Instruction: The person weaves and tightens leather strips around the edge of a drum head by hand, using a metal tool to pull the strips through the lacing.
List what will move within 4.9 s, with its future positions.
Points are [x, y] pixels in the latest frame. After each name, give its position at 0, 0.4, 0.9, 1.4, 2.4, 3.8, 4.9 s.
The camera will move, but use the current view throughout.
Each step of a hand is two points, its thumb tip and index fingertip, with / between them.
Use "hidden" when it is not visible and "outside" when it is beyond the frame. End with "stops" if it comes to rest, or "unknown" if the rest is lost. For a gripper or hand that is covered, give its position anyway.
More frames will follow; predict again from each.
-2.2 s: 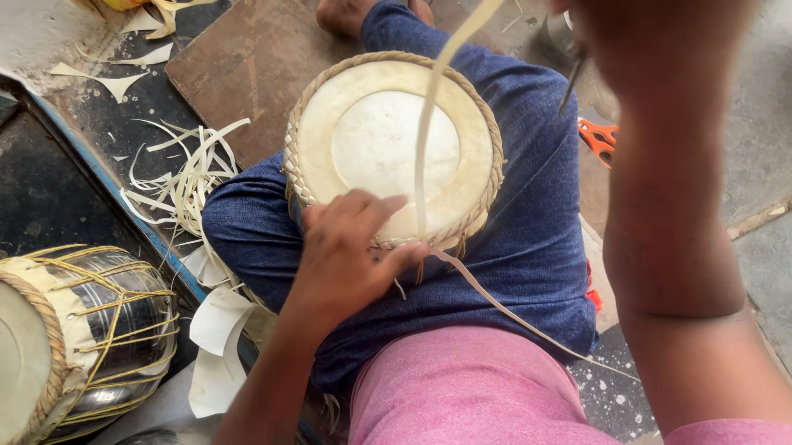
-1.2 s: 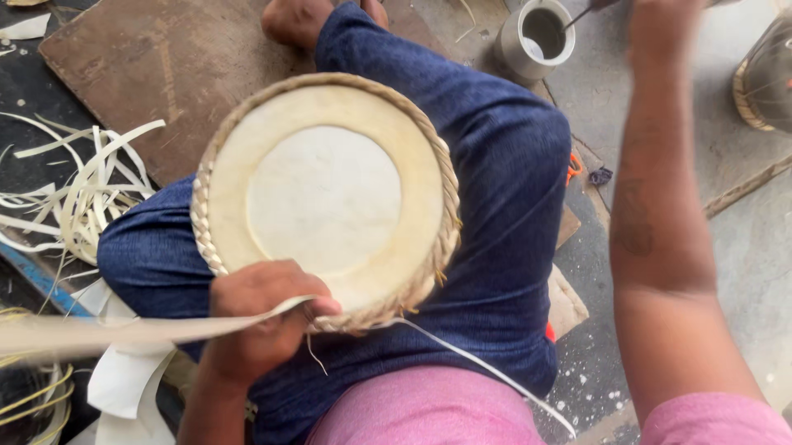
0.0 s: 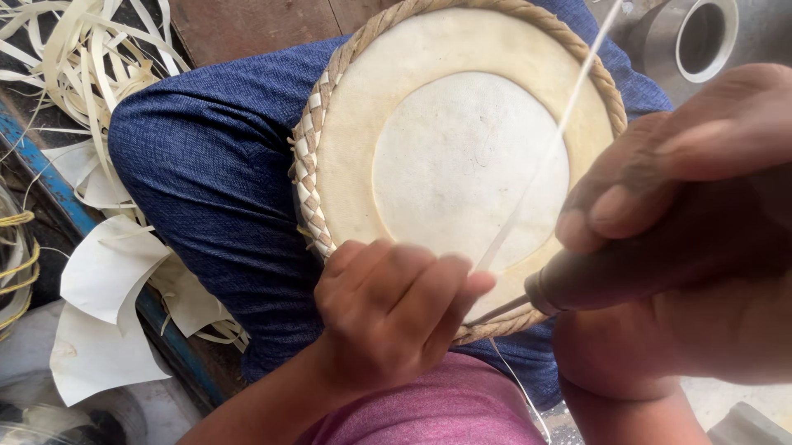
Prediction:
steel tabla drum with cream head and braided rim: [460, 167] [428, 162] [417, 180] [460, 173] [453, 159] [453, 159] [457, 171]
wooden-handled metal awl: [594, 274] [505, 333] [517, 293] [563, 259] [563, 259] [563, 259] [534, 247]
long cream leather strip: [520, 386] [520, 386] [520, 386] [469, 296] [437, 337] [357, 372] [366, 404]
left hand: [488, 276]/[456, 269] [438, 274]/[441, 241] [429, 278]/[429, 257] [461, 343]/[449, 328] [400, 350]/[404, 363] [425, 325]/[423, 322] [428, 329]/[430, 328]
right hand: [535, 283]/[644, 160] [579, 165]/[510, 207] [720, 130]/[699, 142] [465, 348]/[486, 338] [515, 363]/[503, 364] [579, 335]/[613, 326] [563, 153]/[568, 84]

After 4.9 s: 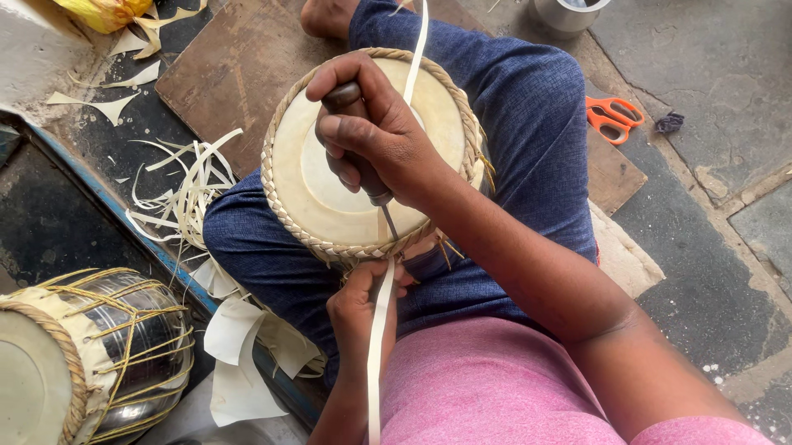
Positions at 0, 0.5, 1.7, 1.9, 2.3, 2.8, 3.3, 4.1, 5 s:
steel tabla drum with cream head and braided rim: [371, 161] [373, 160] [383, 169] [374, 161] [376, 169] [363, 175] [376, 189] [337, 52] [299, 89]
wooden-handled metal awl: [369, 171] [378, 166] outside outside [409, 118] [474, 1] [497, 105] outside outside
long cream leather strip: [377, 340] [394, 343] [407, 297] [409, 290] [423, 275] outside [435, 19] stops
left hand: [396, 270]/[396, 268] [403, 259]/[391, 268] [401, 255]/[406, 233] [400, 249]/[404, 229] [401, 261]/[404, 227] [403, 217]/[393, 228] [301, 239]/[264, 193] [241, 94]/[210, 45] [361, 175]/[349, 166]
right hand: [328, 120]/[320, 95] [347, 125]/[337, 94] unknown

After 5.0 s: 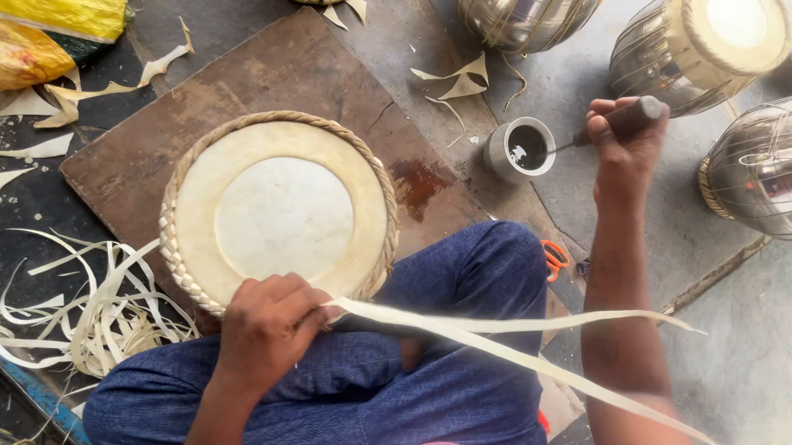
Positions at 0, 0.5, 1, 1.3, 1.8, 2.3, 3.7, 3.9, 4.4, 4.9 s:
steel tabla drum with cream head and braided rim: [281, 220] [296, 226] [325, 201] [319, 200] [316, 199] [316, 198] [328, 198] [346, 192] stops
wooden-handled metal awl: [613, 126] [550, 179] [411, 294] [358, 307] [381, 351] [405, 346] outside stops
long cream leather strip: [520, 358] [520, 358] [520, 358] [520, 358] [520, 358] [520, 358] [397, 298] [477, 306] [446, 275] [372, 257]
left hand: [336, 311]/[324, 300] [315, 265]/[303, 272] [380, 308]/[352, 289] [385, 303]/[362, 289] [385, 303]/[369, 291] [388, 301]/[369, 299] [344, 233]/[342, 234] [366, 255]/[355, 256] [471, 409]/[462, 388] [445, 348]/[432, 345]
right hand: [587, 119]/[618, 106] [537, 145]/[559, 132] [539, 232]/[556, 195] [493, 237]/[519, 193] [500, 357]/[503, 331] [491, 364]/[463, 317] [443, 357]/[420, 355] [538, 388]/[504, 382] [463, 383]/[450, 369] [441, 334]/[439, 332]

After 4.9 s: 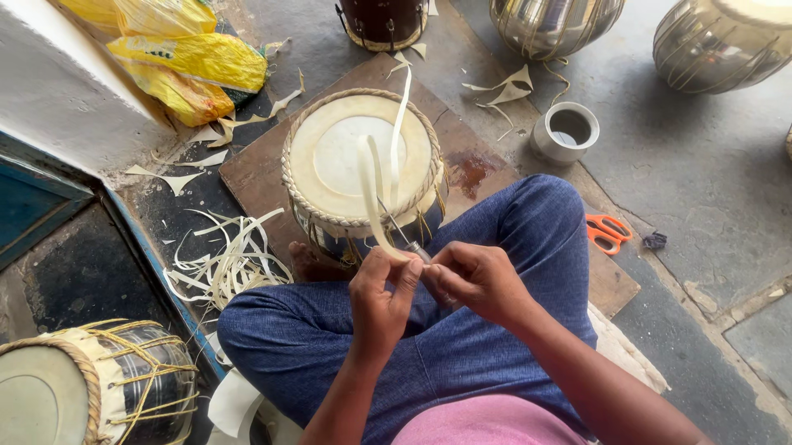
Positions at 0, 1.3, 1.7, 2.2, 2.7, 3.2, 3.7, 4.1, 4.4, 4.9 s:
steel tabla drum with cream head and braided rim: [363, 171] [341, 179] [343, 179] [347, 178] [345, 176] [341, 177] [345, 185] [352, 172] [354, 175] [353, 183]
wooden-handled metal awl: [418, 253] [395, 270] [398, 268] [411, 285] [411, 285] [460, 286] [453, 286] [596, 281] [509, 244] [483, 259]
long cream leather strip: [370, 198] [394, 124] [388, 128] [395, 125] [388, 219] [414, 246] [405, 270] [470, 271] [449, 290] [449, 290]
left hand: [423, 262]/[417, 264] [364, 211]/[357, 219] [361, 211]/[357, 221] [364, 209]/[360, 218] [371, 212]/[362, 213] [378, 219]/[368, 218] [374, 234]/[370, 229] [384, 243]/[374, 224] [387, 247]/[378, 236] [393, 252]/[384, 244]
right hand: [432, 270]/[434, 275] [394, 290]/[407, 271] [389, 285]/[394, 278] [393, 242]/[393, 223] [382, 222]/[390, 213] [461, 313]/[456, 290] [437, 266]/[439, 266] [562, 315]/[557, 324] [511, 259]/[510, 229] [500, 280]/[485, 244]

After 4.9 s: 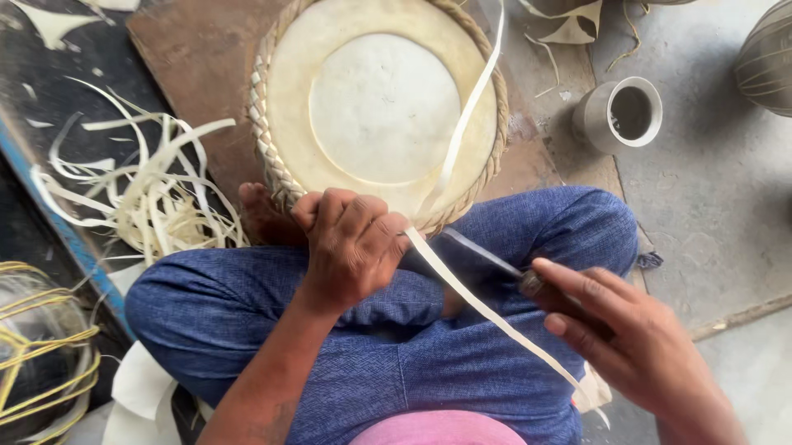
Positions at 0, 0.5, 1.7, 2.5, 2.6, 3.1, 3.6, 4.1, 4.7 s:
wooden-handled metal awl: [544, 290] [541, 273] [450, 286] [442, 283] stops
long cream leather strip: [473, 101] [473, 101] [473, 101] [482, 82] [559, 282] [624, 216] [402, 172] [447, 68] [371, 5]
left hand: [411, 233]/[405, 224] [420, 231]/[417, 227] [413, 239]/[407, 227] [428, 210]/[430, 209] [429, 207]/[433, 207] [431, 157]/[417, 155] [396, 187]/[394, 181] [440, 217]/[439, 207] [372, 183]/[362, 184]
right hand: [554, 319]/[545, 259] [566, 310]/[543, 258] [473, 270]/[430, 255] [454, 213]/[437, 236] [461, 244]/[448, 252] [646, 281]/[618, 274] [434, 241]/[424, 233] [448, 236]/[449, 237] [465, 242]/[465, 242]

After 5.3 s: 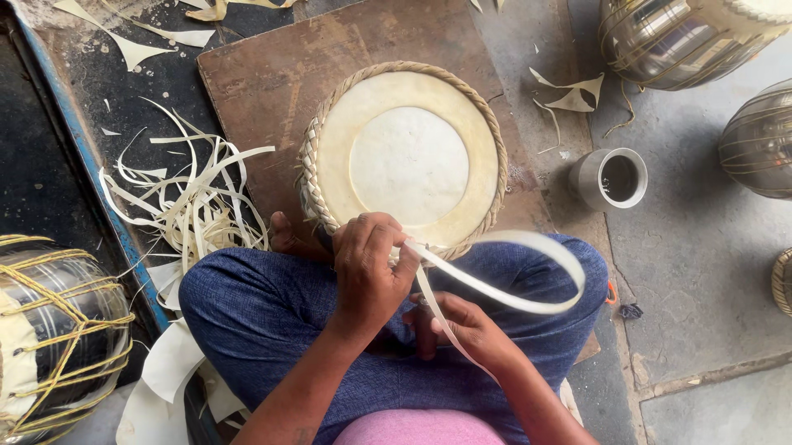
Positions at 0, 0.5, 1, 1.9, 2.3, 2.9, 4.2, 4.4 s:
steel tabla drum with cream head and braided rim: [403, 163] [401, 167] [404, 168] [394, 160] [398, 160] [384, 146] stops
wooden-handled metal awl: [423, 328] [448, 325] [484, 274] [467, 279] [491, 301] [668, 248] [485, 187] [485, 183]
long cream leather strip: [563, 290] [562, 276] [462, 184] [461, 323] [462, 314] [429, 58] stops
left hand: [410, 244]/[402, 241] [425, 254]/[419, 250] [429, 257]/[422, 253] [402, 261]/[415, 230] [401, 259]/[414, 239] [396, 169]/[373, 156] [448, 133]/[398, 100] [459, 137]/[401, 103]
right hand: [431, 323]/[410, 304] [459, 342]/[457, 315] [461, 279]/[464, 274] [439, 290]/[446, 294] [463, 311]/[469, 319] [653, 259]/[676, 235] [490, 208]/[494, 172] [489, 204]/[494, 168]

